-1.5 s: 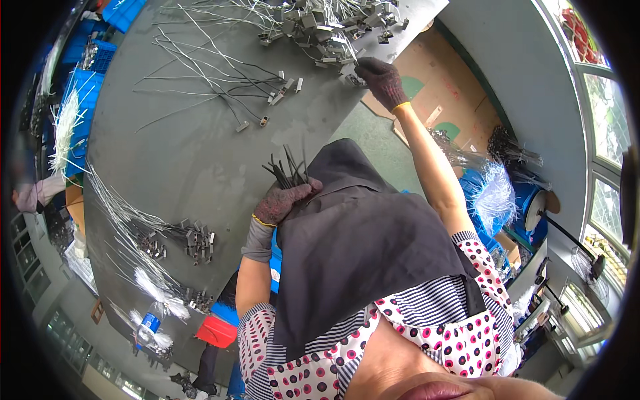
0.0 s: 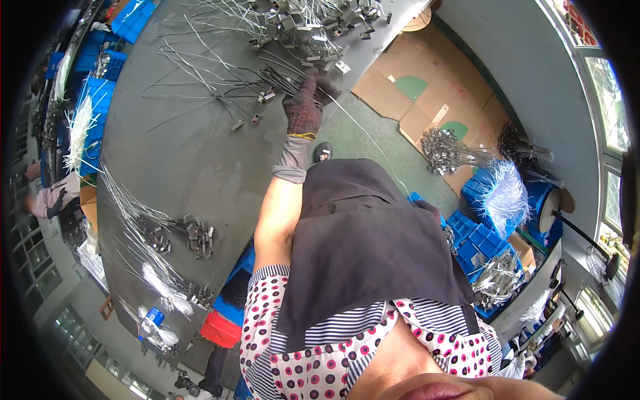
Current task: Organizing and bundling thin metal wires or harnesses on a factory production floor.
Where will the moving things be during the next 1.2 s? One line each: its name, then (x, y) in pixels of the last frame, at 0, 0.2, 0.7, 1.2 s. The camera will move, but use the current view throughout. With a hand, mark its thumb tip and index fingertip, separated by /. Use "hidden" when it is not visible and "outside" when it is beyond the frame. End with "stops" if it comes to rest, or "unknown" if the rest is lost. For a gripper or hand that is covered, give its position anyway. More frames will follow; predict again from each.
bunch of black sleeve tubes: (285, 82) (318, 92) (311, 97) (268, 79)
thin white wire with metal end piece: (362, 130) (358, 119) (303, 79) (242, 70)
left hand: (316, 76)/(321, 72) (334, 93)/(340, 90) (335, 98)/(335, 105) (280, 85)/(278, 95)
right hand: (414, 207)/(414, 204) (396, 174)/(396, 172) (363, 115)/(355, 117) (345, 62)/(358, 57)

